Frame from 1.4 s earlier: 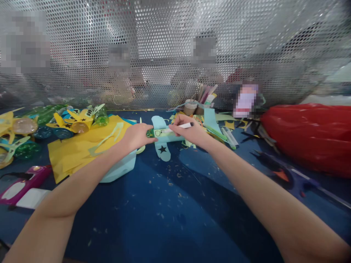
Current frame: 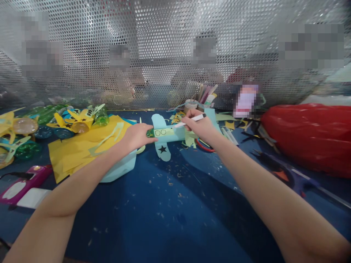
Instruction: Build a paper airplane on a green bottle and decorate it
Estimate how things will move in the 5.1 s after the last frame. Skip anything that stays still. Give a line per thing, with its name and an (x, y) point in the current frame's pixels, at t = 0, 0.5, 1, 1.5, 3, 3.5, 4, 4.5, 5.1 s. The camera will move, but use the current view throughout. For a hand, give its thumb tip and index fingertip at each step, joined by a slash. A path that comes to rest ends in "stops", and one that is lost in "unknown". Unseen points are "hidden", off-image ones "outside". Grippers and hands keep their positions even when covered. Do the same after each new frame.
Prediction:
white marker with black end: (189, 121) (186, 122) (186, 125) (188, 122) (176, 129) stops
right hand: (181, 120)/(188, 122) (178, 122)/(185, 123) (178, 125)/(183, 126) (179, 121)/(185, 123) (167, 125)/(174, 128) stops

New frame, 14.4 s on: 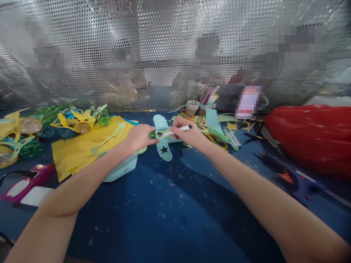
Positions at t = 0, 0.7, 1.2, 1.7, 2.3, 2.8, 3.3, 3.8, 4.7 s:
white marker with black end: (177, 131) (177, 131) (177, 131) (178, 130) (178, 130) (177, 130) (177, 130) (178, 130) (183, 126)
right hand: (169, 129)/(174, 132) (168, 128)/(174, 131) (168, 129)/(174, 131) (171, 128)/(176, 131) (170, 128)/(176, 131) (170, 128)/(175, 130) (169, 128)/(175, 131) (171, 127)/(176, 130) (175, 122)/(181, 126)

